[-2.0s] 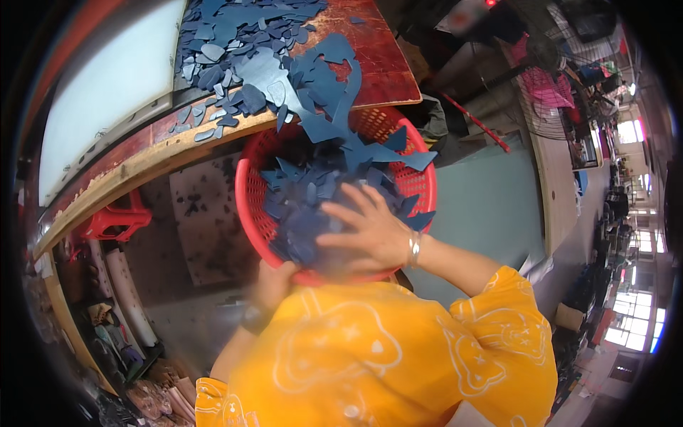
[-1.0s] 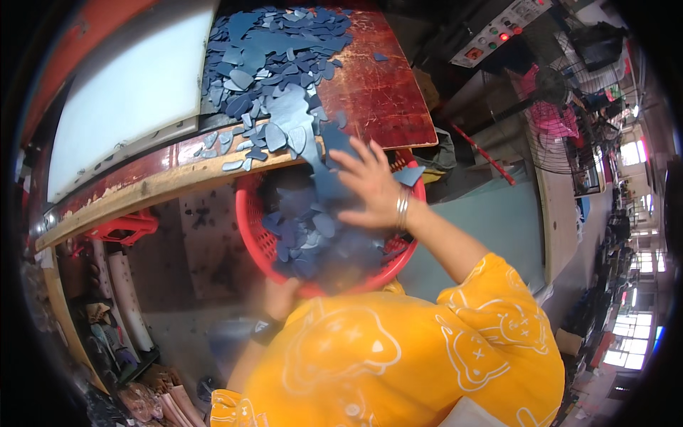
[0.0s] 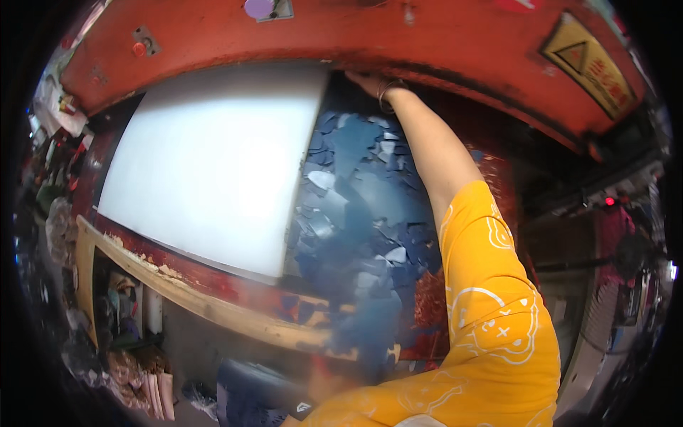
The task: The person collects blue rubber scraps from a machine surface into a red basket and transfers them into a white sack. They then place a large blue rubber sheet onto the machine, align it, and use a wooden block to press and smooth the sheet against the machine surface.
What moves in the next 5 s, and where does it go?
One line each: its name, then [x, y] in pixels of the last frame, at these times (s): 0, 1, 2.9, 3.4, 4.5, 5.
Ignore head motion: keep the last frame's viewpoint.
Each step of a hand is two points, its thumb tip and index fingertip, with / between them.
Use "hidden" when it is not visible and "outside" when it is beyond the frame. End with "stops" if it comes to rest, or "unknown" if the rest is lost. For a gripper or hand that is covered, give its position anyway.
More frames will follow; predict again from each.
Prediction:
red plastic basket: [379, 361] [391, 349] [389, 346] [395, 362] [394, 368] [393, 370]
pile of blue rubber scraps: [363, 213] [387, 303] [410, 305] [432, 273] [433, 306] [404, 342]
left hand: [341, 371]/[336, 356] [352, 376]/[355, 367] [356, 377]/[355, 368] [358, 382]/[356, 367] [340, 389]/[346, 379] [349, 378]/[353, 367]
right hand: [335, 81]/[347, 60] [434, 339]/[423, 310] [348, 340]/[326, 304] [399, 364]/[379, 334] [472, 275]/[482, 245] [433, 370]/[435, 351]

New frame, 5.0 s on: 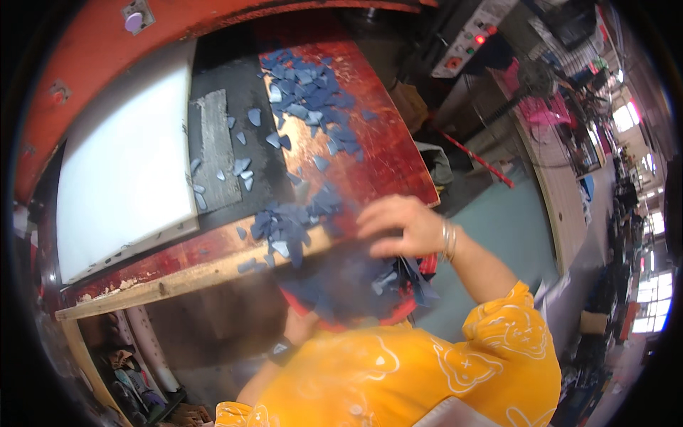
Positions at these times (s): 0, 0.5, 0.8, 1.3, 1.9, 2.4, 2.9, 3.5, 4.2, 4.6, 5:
red plastic basket: [357, 283] [360, 266] [361, 256] [374, 281] [368, 265] [342, 277] [324, 285] [321, 287] [311, 292] [314, 291] [324, 289]
pile of blue rubber scraps: [326, 230] [307, 111] [336, 168] [372, 275] [365, 255] [330, 271] [312, 282] [308, 285] [299, 295] [305, 295] [314, 291]
left hand: [322, 310]/[320, 298] [311, 316]/[305, 311] [311, 304]/[312, 295] [323, 314]/[325, 298] [313, 309]/[313, 304] [324, 309]/[322, 296] [320, 314]/[316, 301] stops
right hand: [370, 245]/[361, 226] [261, 73]/[255, 55] [322, 164]/[309, 144] [382, 202]/[373, 187] [360, 160]/[347, 129] [261, 129]/[260, 103] [276, 261]/[245, 247] [260, 213]/[234, 189] [221, 204]/[206, 175] [247, 274]/[218, 264] [298, 256]/[265, 246]

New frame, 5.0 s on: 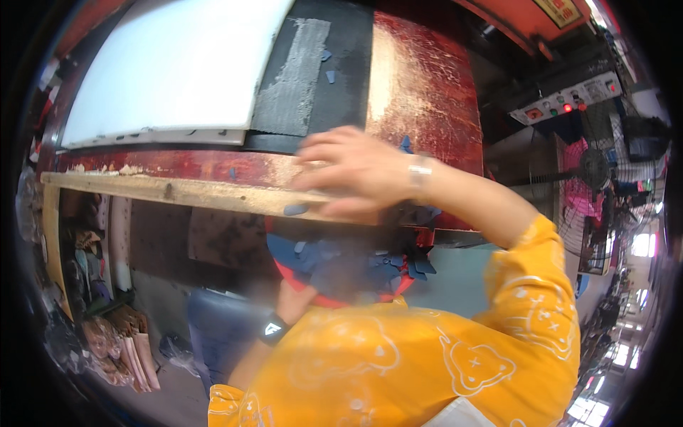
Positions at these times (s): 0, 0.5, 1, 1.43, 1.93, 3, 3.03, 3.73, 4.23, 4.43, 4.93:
red plastic basket: [347, 265] [350, 265] [362, 265] [363, 263] [383, 268] [448, 328] stops
pile of blue rubber scraps: [344, 265] [350, 267] [361, 267] [352, 272] [375, 271] [447, 329] stops
left hand: [316, 286]/[317, 268] [319, 281]/[320, 266] [313, 276]/[319, 265] [307, 284]/[314, 272] [305, 285]/[322, 269] [286, 210]/[297, 198] [275, 206]/[288, 195] [277, 169]/[298, 171] [263, 84]/[281, 87] [279, 62]/[289, 68] [298, 26]/[301, 37]
right hand: [338, 220]/[308, 195] [348, 195]/[325, 179] [391, 210]/[389, 173] [385, 257]/[400, 217] [400, 312]/[400, 303] [476, 325]/[491, 321] [473, 299]/[490, 287] [413, 229]/[419, 221] [491, 298]/[493, 291] [474, 285]/[477, 275] [464, 255]/[464, 243]

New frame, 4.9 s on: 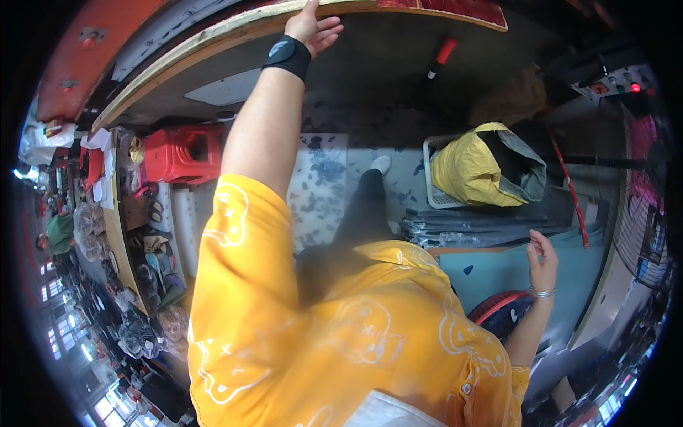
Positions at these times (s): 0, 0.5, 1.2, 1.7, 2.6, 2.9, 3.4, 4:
tan sack with white lining: [510, 101] [510, 101] [510, 101] [510, 101] [510, 101] [510, 101] [505, 86] [503, 82]
left hand: outside/[318, 10] outside/[325, 8] outside/[318, 9] outside/[300, 12] [523, 116]/[520, 115] [498, 112]/[500, 107] [500, 98]/[501, 92] [498, 96]/[496, 92]
right hand: [531, 249]/[533, 234] [440, 263]/[447, 246] [435, 263]/[444, 251] [434, 259]/[442, 251] [531, 247]/[546, 256] [502, 254]/[522, 268] [505, 260]/[521, 283] [506, 252]/[521, 277]

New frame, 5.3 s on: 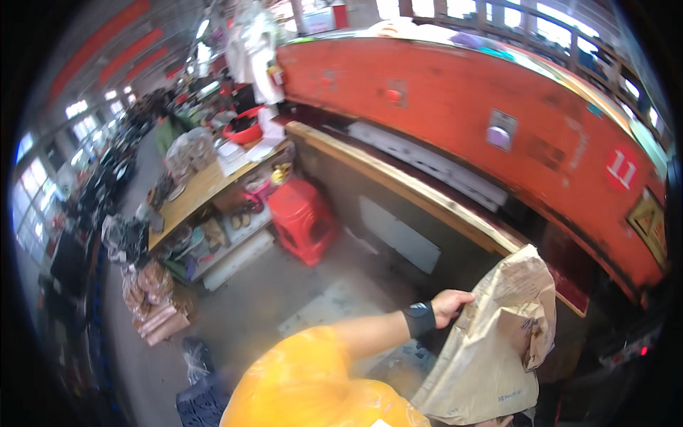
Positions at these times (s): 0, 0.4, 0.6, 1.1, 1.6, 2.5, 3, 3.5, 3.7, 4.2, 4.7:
tan sack with white lining: [496, 342] [372, 282] [321, 264] [297, 238] [322, 310] [402, 352] [475, 406] [460, 426] [462, 417] [488, 389] [429, 382]
left hand: [473, 297]/[479, 300] [344, 225]/[339, 205] [386, 288]/[381, 245] [296, 284]/[306, 275] [284, 342]/[295, 342] [399, 353]/[406, 338] [449, 347]/[458, 340] [467, 393]/[479, 394] [464, 387]/[475, 386] [449, 402]/[459, 399] [418, 380]/[425, 374]
right hand: [512, 417]/[500, 402] [403, 311]/[415, 304] [342, 287]/[356, 280] [365, 293]/[361, 296] [360, 268]/[364, 275] [428, 347]/[414, 347] outside outside outside outside outside

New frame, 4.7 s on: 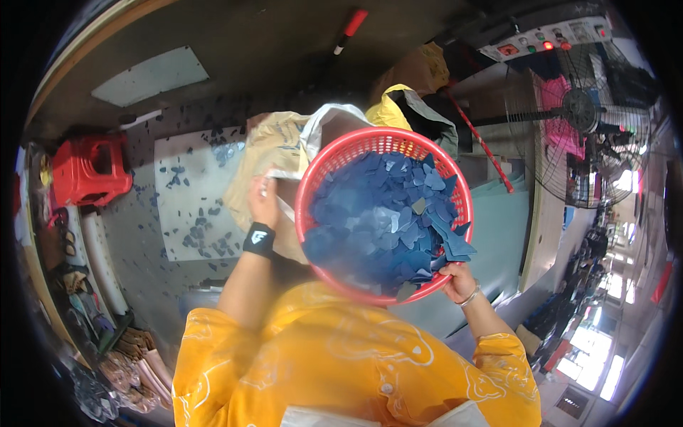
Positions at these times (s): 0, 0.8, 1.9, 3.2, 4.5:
red plastic basket: [384, 216] [377, 207] [305, 183] [445, 276] [433, 262]
tan sack with white lining: [277, 171] [274, 174] [224, 191] [291, 195] [350, 121]
pile of blue rubber scraps: [382, 222] hidden [248, 201] [260, 197] [323, 114]
left hand: [271, 178]/[272, 165] [340, 188]/[347, 170] [207, 221]/[202, 207] [216, 219]/[202, 208] [278, 118]/[265, 135]
right hand: [441, 269]/[440, 251] [372, 204]/[371, 185] [271, 153]/[274, 147] [476, 312]/[484, 311] [415, 124]/[419, 132]

